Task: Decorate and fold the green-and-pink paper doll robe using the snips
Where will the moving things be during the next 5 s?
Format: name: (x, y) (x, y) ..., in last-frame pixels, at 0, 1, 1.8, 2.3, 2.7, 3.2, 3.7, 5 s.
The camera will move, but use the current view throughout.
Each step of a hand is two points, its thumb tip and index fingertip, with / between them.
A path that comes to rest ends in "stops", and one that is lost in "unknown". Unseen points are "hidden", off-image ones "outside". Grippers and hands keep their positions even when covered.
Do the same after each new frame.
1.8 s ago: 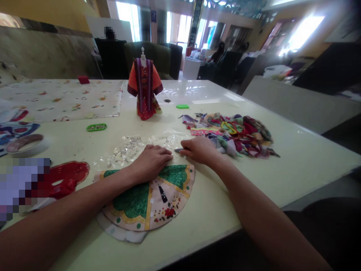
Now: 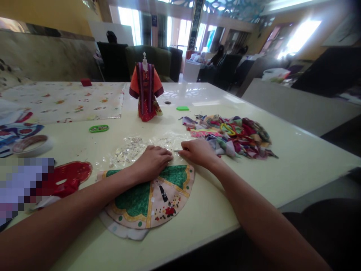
small metal snips: (179, 152) (181, 149) (178, 152) (179, 151) (179, 152) (177, 151) (177, 150) (180, 144)
right hand: (181, 151)/(187, 154) (181, 148)/(190, 151) (180, 153)/(183, 152) (180, 152)/(184, 151) (181, 152)/(186, 152) (180, 152)/(185, 153) (178, 150)/(183, 154) (181, 144)/(186, 148)

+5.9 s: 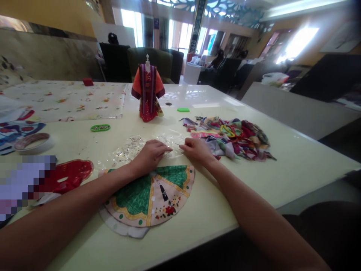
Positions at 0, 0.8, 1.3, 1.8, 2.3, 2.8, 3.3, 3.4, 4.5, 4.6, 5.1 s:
small metal snips: (180, 145) (183, 146) (182, 203) (179, 204) (178, 204) (178, 205) (188, 202) (185, 211) (164, 150) (166, 139) (177, 137)
left hand: (166, 151)/(173, 151) (163, 152)/(172, 154) (166, 152)/(172, 153) (170, 153)/(176, 152) (165, 190)/(170, 194) (165, 207)/(173, 208) (166, 213)/(171, 214) (164, 212)/(173, 212) (133, 155)/(140, 154) (135, 157)/(142, 155) (139, 159)/(146, 155)
right hand: (181, 145)/(187, 150) (186, 149)/(196, 156) (185, 207)/(196, 214) (186, 208)/(193, 215) (189, 208)/(191, 213) (189, 209)/(191, 214) (191, 209)/(200, 215) (190, 215)/(199, 219) (165, 152)/(174, 153) (165, 143)/(173, 145) (176, 139)/(179, 140)

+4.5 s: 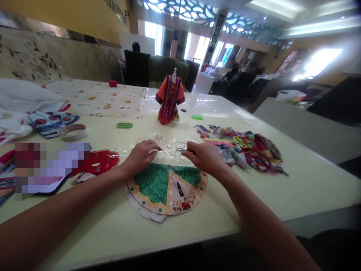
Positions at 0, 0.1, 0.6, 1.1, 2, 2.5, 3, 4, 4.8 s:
small metal snips: (183, 150) (185, 141) (194, 140) (192, 142) (184, 153) (181, 157) (180, 157) (182, 155) (180, 157)
left hand: (156, 151)/(161, 150) (157, 152)/(163, 152) (161, 155)/(166, 152) (163, 160)/(168, 158) (165, 162)/(170, 159) (165, 162)/(170, 159) (167, 163)/(172, 159) stops
right hand: (185, 151)/(193, 154) (184, 144)/(191, 147) (194, 142)/(196, 143) (191, 144)/(192, 142) (186, 154)/(188, 155) (181, 157)/(187, 159) (181, 157)/(186, 159) (183, 155)/(188, 158) (181, 158)/(185, 158)

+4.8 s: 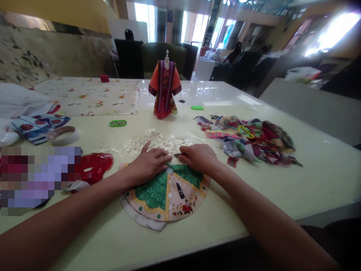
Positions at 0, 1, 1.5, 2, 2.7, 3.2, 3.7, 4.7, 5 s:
small metal snips: (179, 155) (179, 155) (178, 155) (179, 155) (185, 150) (200, 203) (198, 205) (203, 207) (202, 209)
right hand: (180, 156)/(185, 156) (179, 156)/(183, 157) (179, 156)/(184, 157) (179, 154)/(184, 157) (188, 154)/(195, 159) (205, 208)/(215, 213) (209, 208)/(211, 213) (208, 213)/(218, 217) (207, 214)/(218, 220)

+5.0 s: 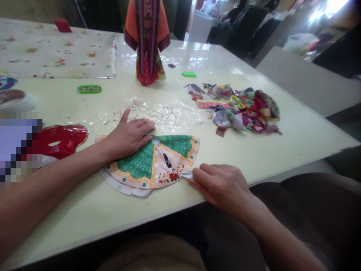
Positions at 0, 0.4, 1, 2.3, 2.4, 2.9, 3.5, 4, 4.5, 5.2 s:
small metal snips: (187, 175) (186, 176) (184, 172) (178, 121) (179, 119) (180, 98) (182, 93) (179, 98) (173, 105) (158, 121)
left hand: (152, 136)/(156, 130) (151, 136)/(156, 131) (151, 136)/(155, 130) (138, 125)/(146, 118) (134, 120)/(140, 113) (130, 110)/(131, 120) (124, 111)/(126, 110) (123, 108)/(126, 111) (146, 142)/(141, 141) (153, 145)/(152, 143)
right hand: (192, 179)/(202, 183) (191, 180)/(200, 184) (188, 178)/(194, 179) (180, 121)/(178, 123) (180, 120)/(178, 122) (181, 101)/(179, 105) (183, 100)/(181, 106) (180, 103)/(179, 109) (173, 111)/(176, 116) (160, 134)/(163, 135)

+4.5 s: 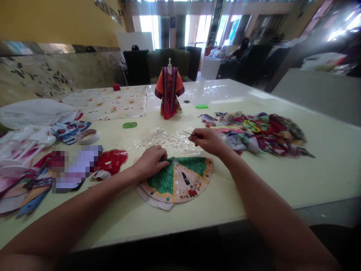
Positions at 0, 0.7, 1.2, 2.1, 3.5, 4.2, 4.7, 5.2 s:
small metal snips: (189, 134) (178, 147) (178, 147) (181, 150) (182, 148) (184, 146) (184, 145) (179, 148)
green-and-pink doll robe: (174, 180) (175, 180) (174, 176) (174, 175) (180, 173) (179, 171) (177, 172) (176, 173)
left hand: (168, 163)/(165, 162) (175, 165)/(173, 164) (172, 166)/(176, 167) (175, 167)/(177, 166) (177, 165)/(176, 169) (173, 159)/(172, 155) (176, 164)/(174, 164) (176, 164)/(175, 164)
right hand: (190, 138)/(192, 142) (180, 156)/(182, 157) (178, 157)/(180, 157) (176, 165)/(176, 164) (177, 163)/(177, 161) (179, 161)/(179, 160) (177, 157)/(179, 158) (176, 162)/(175, 160)

